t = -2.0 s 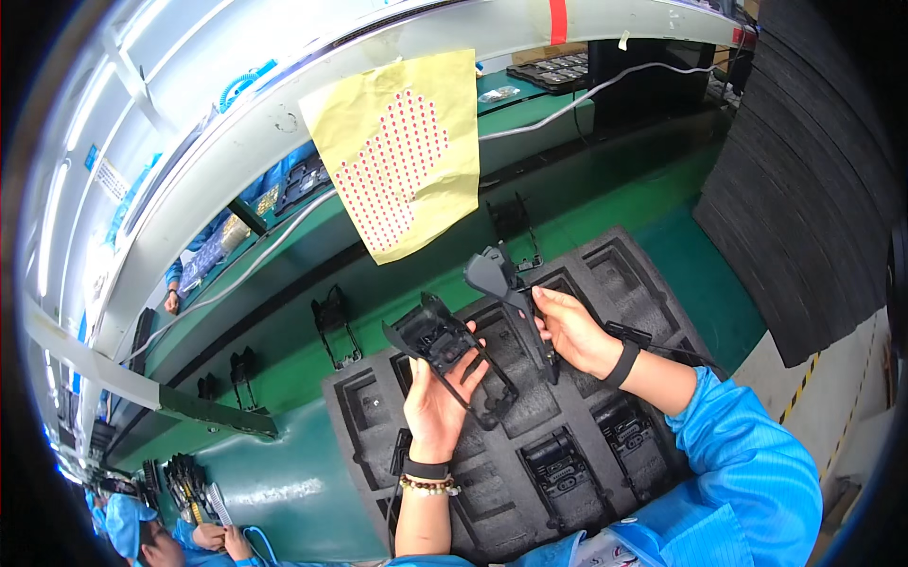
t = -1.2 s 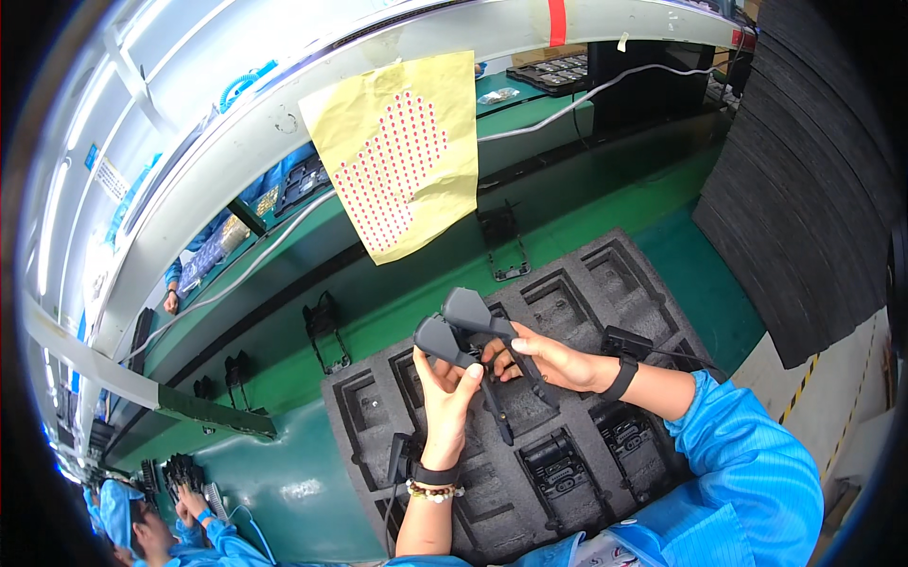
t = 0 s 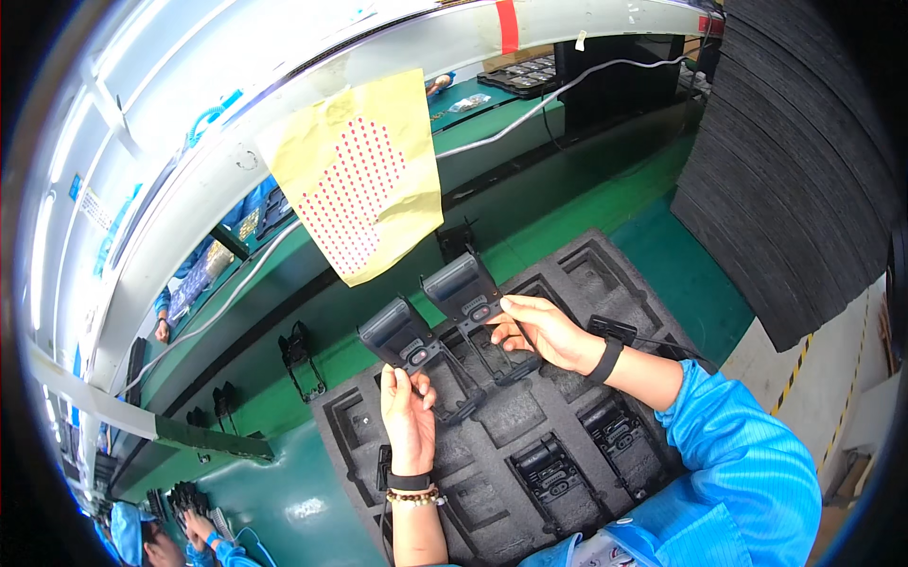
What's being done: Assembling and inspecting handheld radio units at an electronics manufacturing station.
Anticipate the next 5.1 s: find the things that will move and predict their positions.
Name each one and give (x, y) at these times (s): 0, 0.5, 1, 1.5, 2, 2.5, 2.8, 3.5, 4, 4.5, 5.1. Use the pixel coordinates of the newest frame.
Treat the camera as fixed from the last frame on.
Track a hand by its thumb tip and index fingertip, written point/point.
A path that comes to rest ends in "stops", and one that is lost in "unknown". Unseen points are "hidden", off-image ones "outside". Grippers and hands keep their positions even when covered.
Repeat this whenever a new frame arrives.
black radio housing frame: (477, 309) (483, 308) (497, 304) (478, 329) (488, 370) (478, 387) (490, 315) (564, 188) (570, 193) (584, 197) (562, 188)
black radio housing frame: (416, 354) (418, 360) (418, 362) (422, 356) (427, 399) (425, 413) (399, 384) (426, 364) (434, 364) (429, 350) (439, 348)
left hand: (398, 368)/(403, 357) (392, 371)/(399, 355) (397, 374)/(399, 350) (440, 389)/(400, 353) (445, 429)/(380, 365) (436, 415)/(383, 361) (425, 423)/(376, 357) (431, 385)/(404, 339) (439, 385)/(415, 341) (450, 376)/(426, 333) (446, 372)/(421, 330)
right hand: (506, 298)/(489, 316) (508, 301)/(492, 319) (509, 291)/(470, 328) (493, 378)/(463, 331) (504, 399)/(471, 333) (505, 393)/(467, 338) (500, 336)/(458, 343) (555, 175)/(553, 183) (577, 192)/(575, 187) (583, 194)/(580, 183) (574, 189)/(570, 180)

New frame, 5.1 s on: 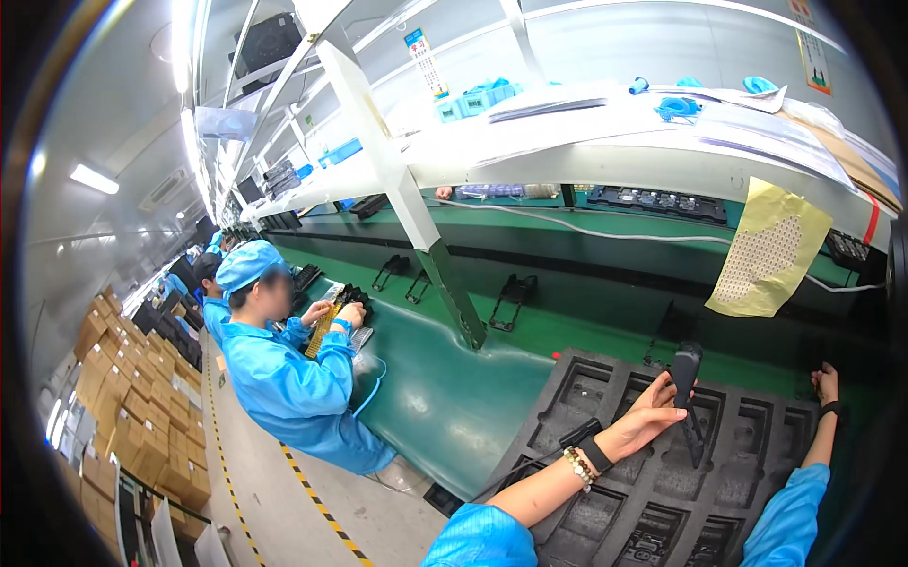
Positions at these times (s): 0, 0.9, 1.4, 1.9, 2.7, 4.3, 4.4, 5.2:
black radio housing frame: (816, 360) (742, 384) stops
black radio housing frame: (687, 394) (667, 378) (658, 373) (673, 363) (842, 367) (863, 411) (860, 402) (847, 416)
left hand: (679, 413)/(685, 372) (676, 394)/(671, 368) (666, 386)/(656, 364) (649, 377)/(640, 366) (634, 373)/(642, 368) (636, 379)/(654, 375) (635, 379)/(652, 376) (680, 401)/(665, 443)
right hand: (822, 369)/(824, 359) (739, 373)/(729, 405) (678, 419)/(688, 408) (700, 392)/(704, 383) (850, 364)/(838, 367) (858, 386)/(858, 398) (854, 383)/(856, 400) (736, 396)/(718, 419)

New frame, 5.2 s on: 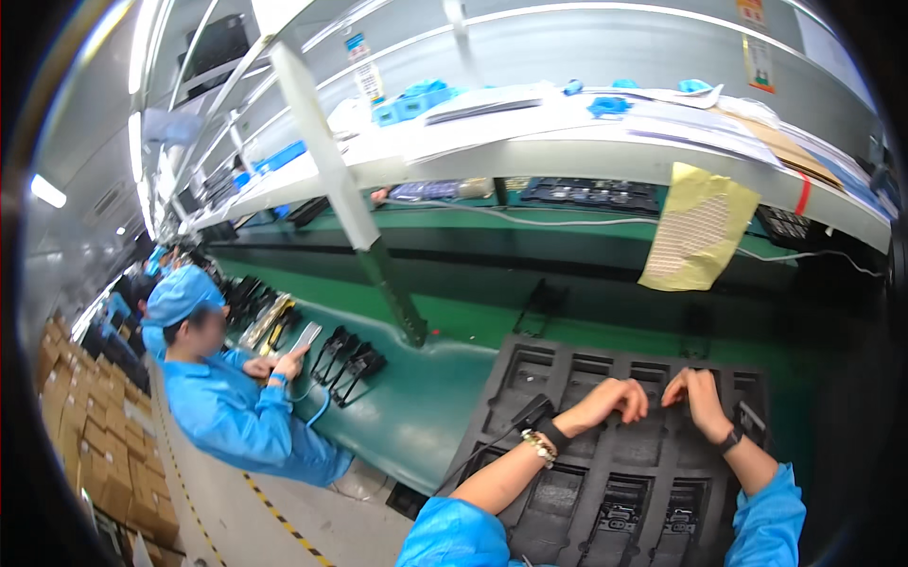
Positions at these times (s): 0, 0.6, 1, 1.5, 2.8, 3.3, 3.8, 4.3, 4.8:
black radio housing frame: (806, 376) (783, 395) stops
left hand: (634, 378)/(625, 419) (639, 458)/(642, 449) (640, 471)/(647, 456) (644, 469)/(653, 455) (639, 476)/(640, 464) (644, 467)/(650, 454) (647, 469)/(653, 456) (648, 466)/(655, 452) (651, 459)/(658, 451)
right hand: (689, 369)/(674, 392) (640, 441)/(637, 428) (641, 448)/(648, 439) (648, 444)/(650, 437) (640, 452)/(646, 450) (644, 442)/(649, 427) (643, 444)/(655, 431) (647, 438)/(655, 427) (646, 437)/(658, 429)

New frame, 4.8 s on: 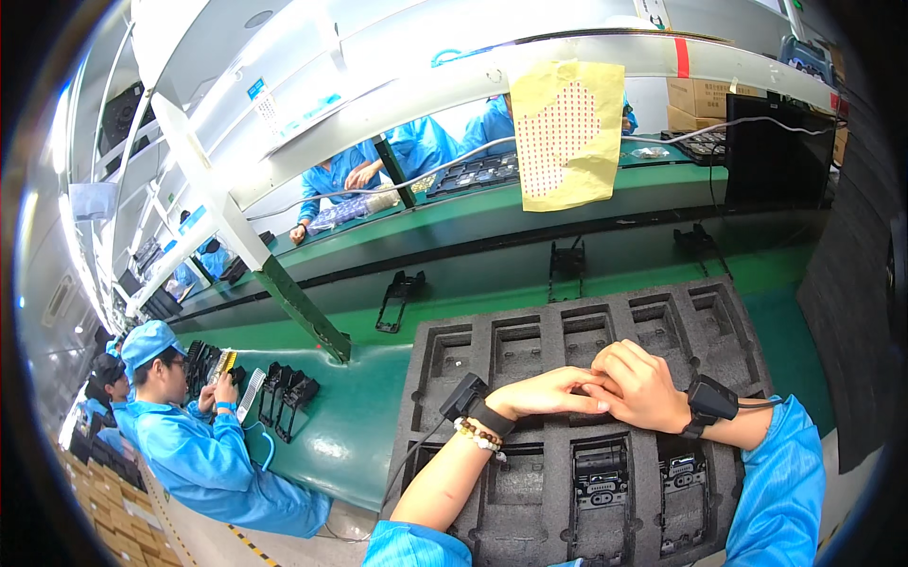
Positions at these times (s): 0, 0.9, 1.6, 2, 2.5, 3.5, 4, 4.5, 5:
right hand: (590, 387)/(600, 373) (592, 392)/(600, 382) (594, 390)/(584, 377) stops

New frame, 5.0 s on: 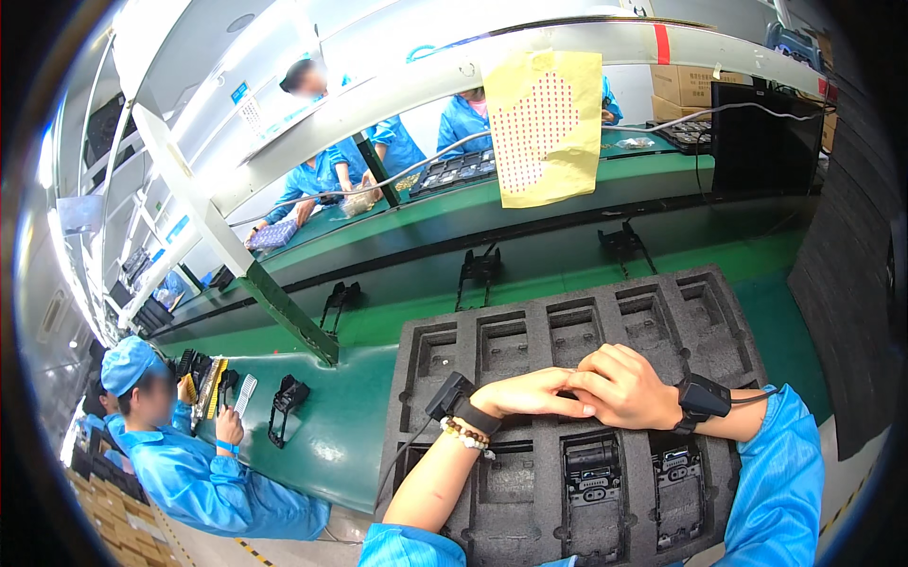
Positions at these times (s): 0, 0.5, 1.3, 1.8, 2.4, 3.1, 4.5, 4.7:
black radio housing frame: (593, 488) (593, 488) (593, 488) (593, 488) (593, 488) (598, 484) (551, 336) (546, 332)
black radio housing frame: (677, 481) (677, 481) (677, 481) (677, 481) (677, 481) (679, 480) (623, 319) (601, 300)
left hand: (590, 415)/(598, 405) (590, 415)/(598, 403) (534, 477)/(546, 423) (503, 529)/(505, 488) (538, 522)/(542, 485) (563, 466)/(564, 433) (558, 342)/(561, 305) (550, 339)/(555, 306)
right hand: (583, 391)/(571, 379) (582, 392)/(572, 378) (669, 414)/(667, 367) (724, 430)/(724, 390) (725, 451)/(734, 414) (702, 461)/(691, 434) (620, 322)/(604, 302) (598, 305)/(585, 280)

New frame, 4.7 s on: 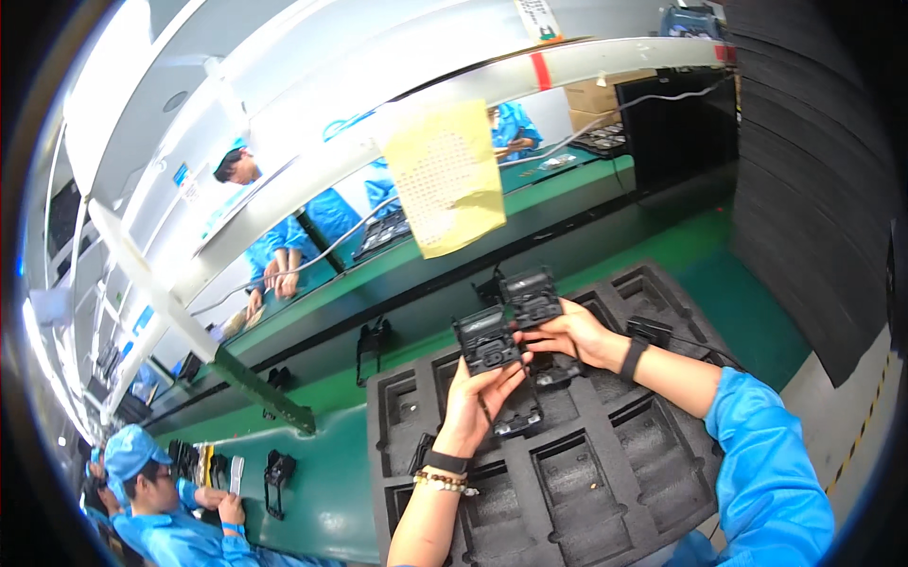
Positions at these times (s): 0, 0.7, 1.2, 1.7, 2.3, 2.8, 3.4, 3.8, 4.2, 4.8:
black radio housing frame: (495, 361) (481, 372) (477, 378) (478, 376) (487, 380) (479, 382) (482, 381) (481, 375) (482, 368) (480, 367)
black radio housing frame: (541, 320) (542, 339) (540, 346) (545, 338) (548, 338) (547, 339) (549, 339) (543, 337) (534, 331) (534, 326)
left hand: (499, 367)/(499, 337) (441, 354)/(481, 334) (435, 365)/(472, 346) (437, 353)/(481, 338) (449, 355)/(493, 344) (441, 361)/(480, 343) (446, 360)/(487, 344) (439, 356)/(478, 335) stops
right hand: (539, 326)/(523, 306) (544, 341)/(519, 323) (549, 308)/(516, 331) (558, 300)/(524, 317) (558, 300)/(526, 320) (559, 300)/(526, 318) (559, 298)/(527, 318) (560, 301)/(520, 323) (558, 296)/(515, 318) (560, 293)/(527, 314)

